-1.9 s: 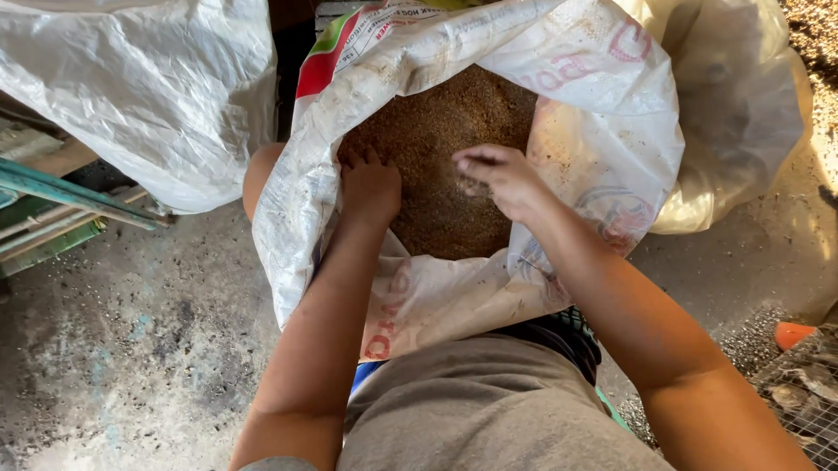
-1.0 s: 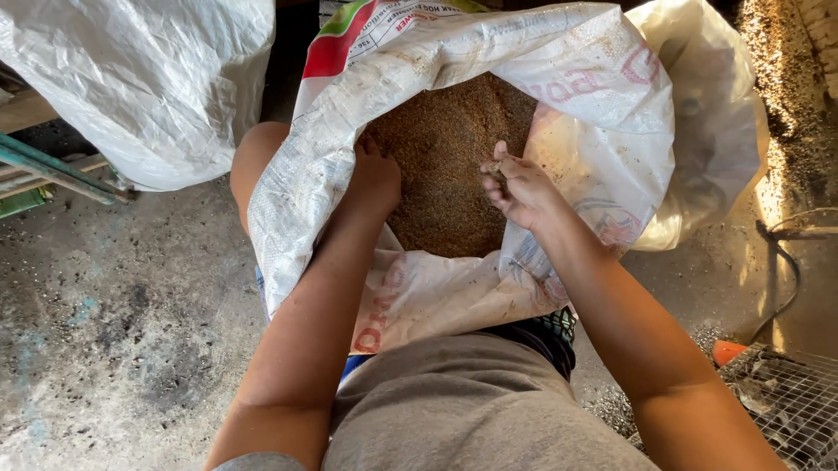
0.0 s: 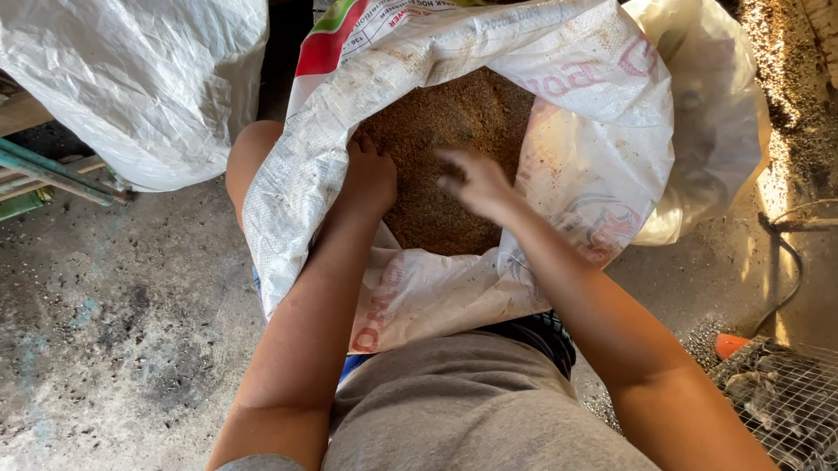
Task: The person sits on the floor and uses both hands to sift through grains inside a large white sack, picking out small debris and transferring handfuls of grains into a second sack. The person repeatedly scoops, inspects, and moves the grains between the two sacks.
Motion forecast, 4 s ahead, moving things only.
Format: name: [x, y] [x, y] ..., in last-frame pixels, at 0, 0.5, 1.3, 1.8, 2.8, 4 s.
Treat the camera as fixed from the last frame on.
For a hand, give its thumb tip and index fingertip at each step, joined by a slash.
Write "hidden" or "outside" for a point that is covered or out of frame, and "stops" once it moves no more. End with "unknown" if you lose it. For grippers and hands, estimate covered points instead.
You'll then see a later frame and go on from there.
right hand: [439, 180]/[431, 159] [462, 145]/[465, 159] [438, 194]/[441, 167] [460, 145]/[459, 151] [423, 222]/[418, 192] [421, 189]/[435, 146]

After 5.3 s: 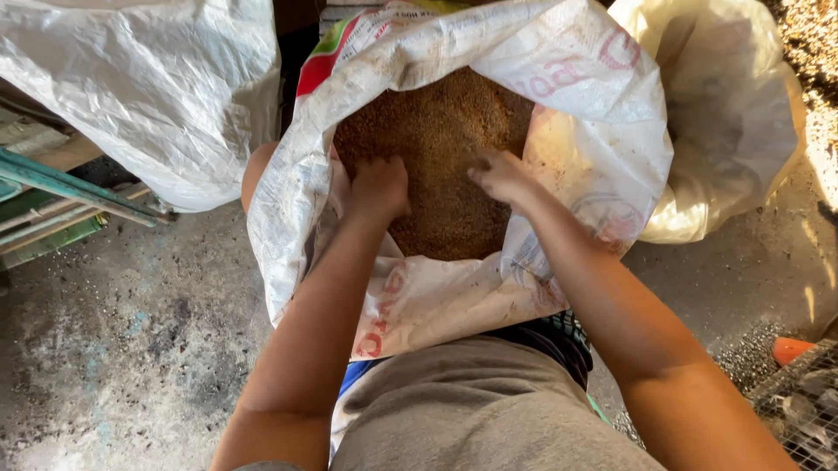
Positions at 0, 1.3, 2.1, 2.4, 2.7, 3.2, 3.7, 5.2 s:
left hand: [403, 203]/[399, 175] [431, 124]/[441, 115] [436, 116]/[439, 106] [425, 119]/[424, 104] [426, 125]/[420, 108] [405, 129]/[413, 120] [425, 124]/[438, 121] [439, 143]/[429, 160]
right hand: [454, 173]/[471, 158] [469, 117]/[467, 130] [449, 112]/[449, 140] [448, 137]/[443, 123] [458, 128]/[447, 120] [436, 182]/[421, 178] [464, 115]/[454, 116] [474, 134]/[473, 159]

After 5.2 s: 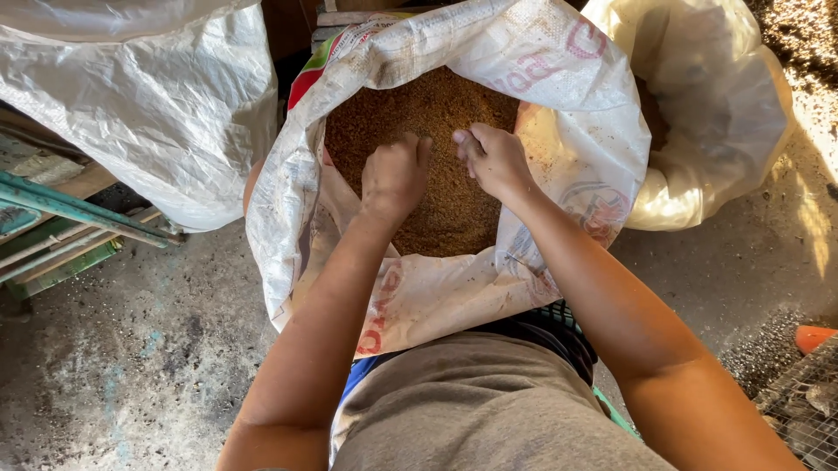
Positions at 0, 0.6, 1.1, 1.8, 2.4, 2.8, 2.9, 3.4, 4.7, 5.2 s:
left hand: [426, 143]/[418, 160] [425, 124]/[420, 149] [408, 135]/[413, 145] [414, 144]/[392, 137] [429, 104]/[421, 141] [408, 166]/[427, 140] [410, 177]/[424, 156] [422, 146]/[412, 157] [426, 165]/[392, 160] [444, 142]/[414, 148]
right hand: [458, 131]/[460, 156] [453, 111]/[449, 130] [457, 106]/[459, 152] [440, 154]/[456, 133] [443, 104]/[444, 154] [441, 155]/[435, 143] [443, 169]/[438, 160] [431, 143]/[441, 153] [450, 163]/[460, 157] [435, 159]/[452, 151]

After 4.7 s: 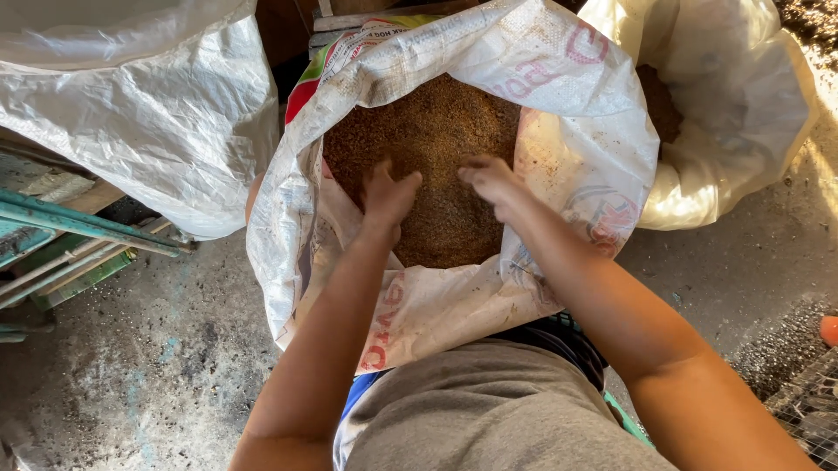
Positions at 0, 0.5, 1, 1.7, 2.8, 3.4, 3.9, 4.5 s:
left hand: [425, 173]/[392, 167] [442, 153]/[413, 156] [440, 136]/[418, 138] [426, 142]/[431, 111] [410, 142]/[405, 135] [416, 155]/[424, 115] [412, 206]/[420, 185] [429, 158]/[418, 171]
right hand: [452, 168]/[462, 161] [434, 169]/[453, 156] [445, 122]/[442, 133] [447, 139]/[430, 116] [447, 125]/[437, 126] [439, 146]/[437, 142] [442, 215]/[447, 168] [448, 137]/[450, 176]

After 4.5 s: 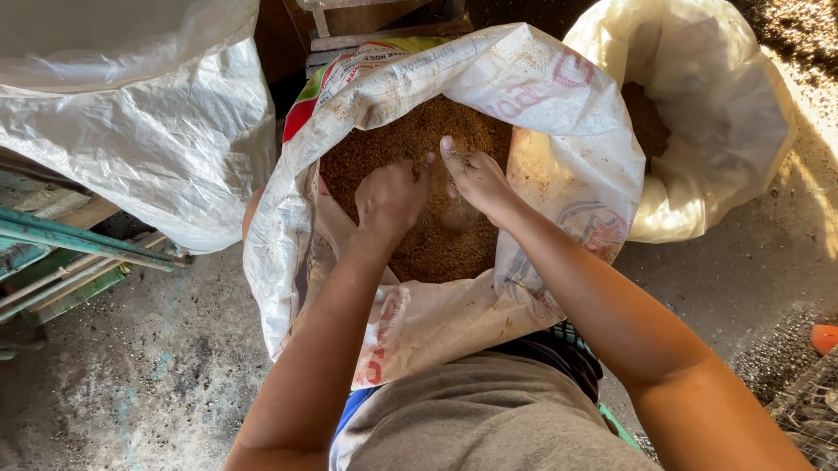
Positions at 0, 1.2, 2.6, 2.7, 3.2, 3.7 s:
brown grains: [440, 194] [436, 185] [424, 186] [424, 184] [439, 180] [508, 156]
left hand: [423, 178]/[413, 190] [425, 171]/[395, 159] [410, 154]/[427, 160] [409, 152]/[427, 161] [409, 157]/[420, 159] [498, 118]/[500, 134]
right hand: [441, 158]/[444, 195] [439, 179]/[454, 146] [404, 159]/[418, 167] [404, 159]/[422, 168] [452, 133]/[456, 148] [539, 103]/[534, 123]

